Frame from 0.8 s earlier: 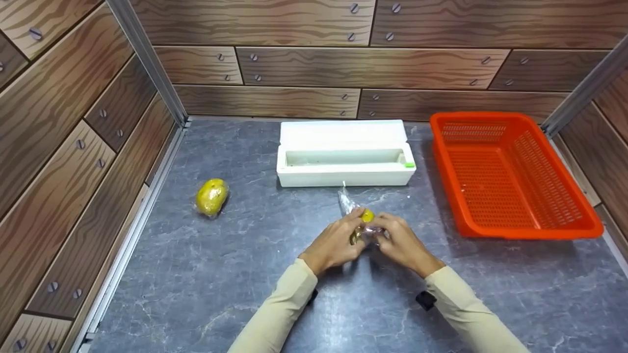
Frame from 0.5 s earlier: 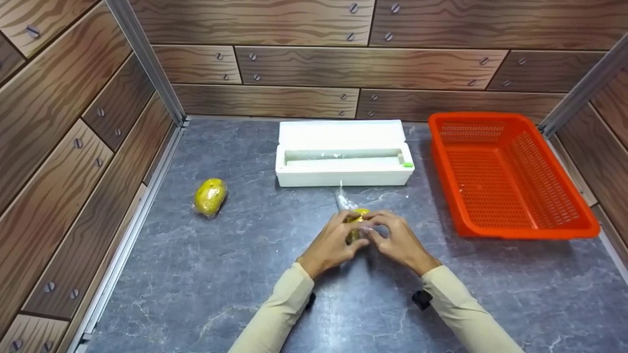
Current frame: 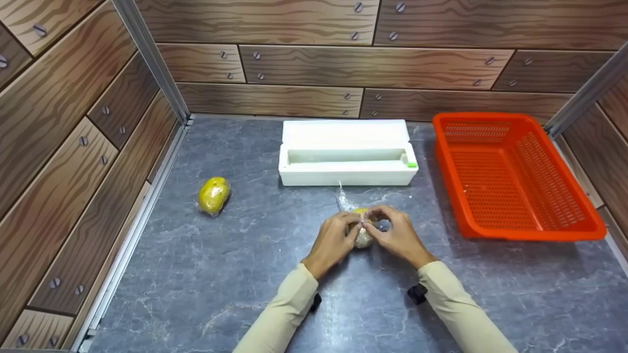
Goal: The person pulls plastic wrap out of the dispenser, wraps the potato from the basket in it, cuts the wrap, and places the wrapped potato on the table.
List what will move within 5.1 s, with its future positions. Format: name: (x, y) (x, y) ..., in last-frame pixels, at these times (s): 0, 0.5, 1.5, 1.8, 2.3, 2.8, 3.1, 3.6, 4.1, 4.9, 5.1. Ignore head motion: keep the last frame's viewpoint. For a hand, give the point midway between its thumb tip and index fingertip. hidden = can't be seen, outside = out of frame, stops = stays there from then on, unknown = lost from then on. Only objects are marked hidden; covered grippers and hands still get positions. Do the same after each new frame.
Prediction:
right hand: (373, 224) (370, 218) (377, 216) (376, 216) (372, 222) (388, 241) (390, 258) (385, 247) (378, 233) (377, 219) (372, 219)

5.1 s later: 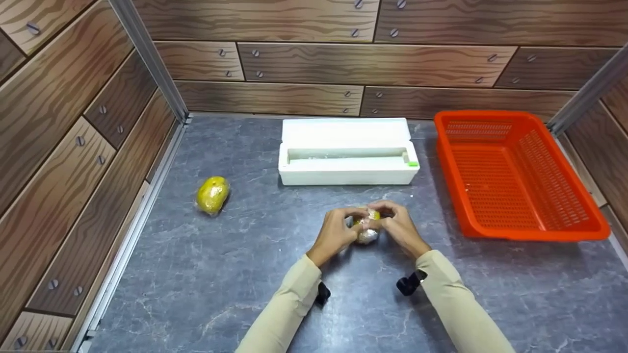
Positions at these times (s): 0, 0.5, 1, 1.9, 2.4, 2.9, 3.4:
yellow potato in plastic wrap: (367, 226) (366, 225) (365, 226) (335, 229) (259, 201) (236, 192) (239, 194)
left hand: (376, 224) (372, 218) (371, 220) (346, 219) (276, 203) (255, 197) (264, 197)
right hand: (373, 218) (375, 216) (377, 219) (353, 225) (351, 225) (358, 225) (360, 223)

